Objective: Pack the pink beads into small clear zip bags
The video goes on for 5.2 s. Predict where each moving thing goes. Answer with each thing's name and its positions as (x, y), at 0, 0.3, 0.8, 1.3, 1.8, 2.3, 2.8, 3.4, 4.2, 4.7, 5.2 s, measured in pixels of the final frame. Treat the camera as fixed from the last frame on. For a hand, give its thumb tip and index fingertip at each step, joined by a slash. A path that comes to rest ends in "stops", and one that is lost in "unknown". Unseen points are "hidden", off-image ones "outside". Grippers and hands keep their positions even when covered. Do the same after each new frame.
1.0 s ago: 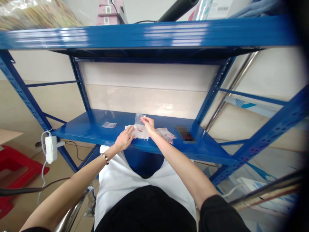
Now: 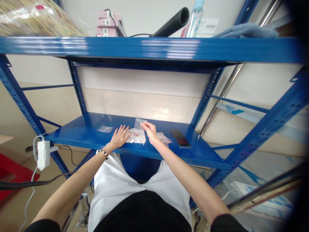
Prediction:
small clear zip bag: (140, 124) (140, 128) (136, 131) (139, 130) (138, 131) (138, 130) (138, 130) (135, 132) (104, 124) hidden hidden
left hand: (130, 134)/(129, 127) (123, 129)/(124, 127) (124, 140)/(124, 141) (127, 136)/(127, 136) (128, 137)/(129, 137) (130, 137)/(130, 138) (129, 136)/(128, 137) (126, 133)/(126, 131) (104, 126)/(104, 128) (112, 130)/(113, 124) (124, 137)/(125, 124)
right hand: (142, 123)/(141, 124) (142, 127)/(140, 128) (138, 130)/(137, 131) (141, 128)/(141, 130) (140, 129)/(140, 130) (140, 129)/(140, 130) (140, 129)/(140, 131) (139, 127)/(138, 129) (134, 134)/(135, 127) (164, 141)/(161, 135) unknown

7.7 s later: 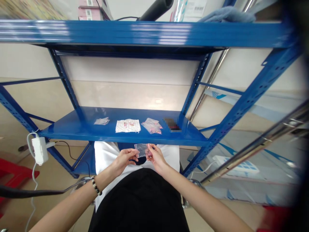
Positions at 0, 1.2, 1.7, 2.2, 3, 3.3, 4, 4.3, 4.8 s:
small clear zip bag: (141, 150) (140, 157) (134, 152) (134, 152) (137, 158) (137, 152) (139, 148) (139, 149) (124, 126)
left hand: (138, 150)/(139, 152) (144, 155)/(141, 158) (138, 149)/(137, 152) (137, 149)/(137, 153) (136, 159)/(135, 162) (133, 154)/(132, 156) (133, 143)/(132, 144) (133, 146)/(136, 149) (119, 129)/(120, 130)
right hand: (147, 142)/(148, 145) (140, 152)/(140, 155) (137, 151)/(134, 149) (135, 152)/(133, 150) (139, 159)/(139, 161) (143, 154)/(144, 155) (143, 148)/(142, 145) (144, 147)/(142, 141) (146, 130)/(147, 122)

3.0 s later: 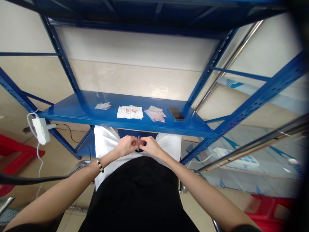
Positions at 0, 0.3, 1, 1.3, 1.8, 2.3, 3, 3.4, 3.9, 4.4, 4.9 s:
small clear zip bag: (139, 144) (139, 139) (142, 134) (142, 135) (127, 110) (121, 108) (117, 107) (121, 106) (125, 104) (127, 101) (133, 103)
left hand: (137, 145)/(136, 148) (135, 140)/(133, 142) (135, 129)/(134, 130) (136, 132)/(137, 135) (121, 114)/(122, 115) (116, 105)/(116, 107) (115, 104)/(115, 107) (119, 103)/(118, 105) (124, 101)/(123, 103) (126, 98)/(125, 100) (126, 114)/(126, 111)
right hand: (141, 145)/(140, 147) (145, 141)/(146, 142) (146, 135)/(144, 131) (147, 134)/(145, 127) (150, 116)/(151, 109) (138, 106)/(139, 99) (135, 107)/(135, 100) (136, 107)/(136, 100) (134, 107)/(131, 102) (135, 107)/(132, 102) (138, 102)/(141, 97)

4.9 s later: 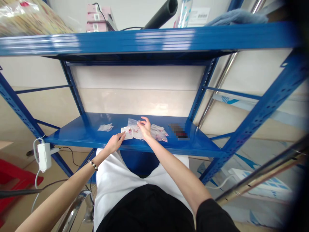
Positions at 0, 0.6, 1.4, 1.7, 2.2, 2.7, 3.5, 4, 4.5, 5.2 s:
small clear zip bag: (134, 124) (107, 120) (108, 125) stops
small clear zip bag: hidden hidden (157, 128) (158, 130) (147, 145) (142, 157) (142, 169) (142, 165) (143, 171) (142, 172)
left hand: (127, 135)/(128, 132) (129, 158)/(133, 155) (139, 172)/(139, 175) (136, 167)/(138, 171) (138, 150)/(142, 150) (139, 154)/(138, 157) (144, 165)/(141, 171) (144, 162)/(142, 166) (142, 165)/(143, 169) (140, 170)/(141, 172)
right hand: (139, 123)/(142, 117) (111, 120)/(114, 115) (160, 139)/(160, 137) (163, 132)/(161, 133) (155, 143)/(149, 140) (149, 154)/(147, 148) (139, 172)/(140, 171) (143, 166)/(143, 169) (146, 168)/(146, 170) (143, 173)/(145, 176)

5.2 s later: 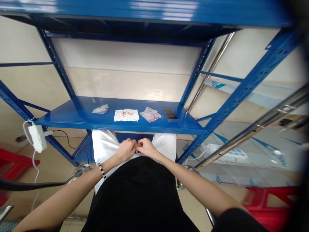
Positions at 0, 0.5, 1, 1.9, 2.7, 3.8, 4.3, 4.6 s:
small clear zip bag: (137, 148) (138, 142) (140, 133) (120, 114) (115, 113) (121, 106) (124, 103) (119, 101)
left hand: (135, 145)/(135, 147) (135, 144)/(135, 146) (132, 133)/(132, 135) (117, 116)/(119, 118) (113, 111)/(113, 113) (123, 106)/(123, 102) (123, 102)/(125, 99) (116, 96)/(118, 95)
right hand: (137, 147)/(139, 150) (139, 143)/(139, 141) (143, 134)/(141, 133) (142, 120)/(142, 113) (131, 110)/(130, 103) stops

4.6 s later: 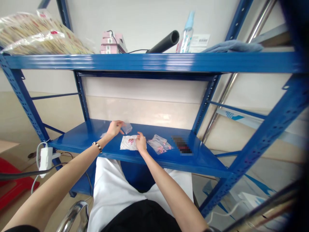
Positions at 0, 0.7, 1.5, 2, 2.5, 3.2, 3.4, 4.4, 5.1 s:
small clear zip bag: (126, 128) (109, 132) (108, 133) (110, 131) (113, 129) (112, 131) (111, 130) (125, 134) (129, 131)
left hand: (124, 123)/(125, 122) (104, 132)/(102, 127) (110, 144)/(115, 136) (106, 134)/(109, 131) (103, 132)/(106, 129) (111, 134)/(111, 130) (111, 135)/(111, 130) (119, 133)/(122, 135) (124, 128)/(123, 132)
right hand: (139, 138)/(138, 131) (135, 139)/(133, 132) (148, 135)/(144, 134) (116, 130)/(114, 129) (120, 126)/(119, 124) unknown

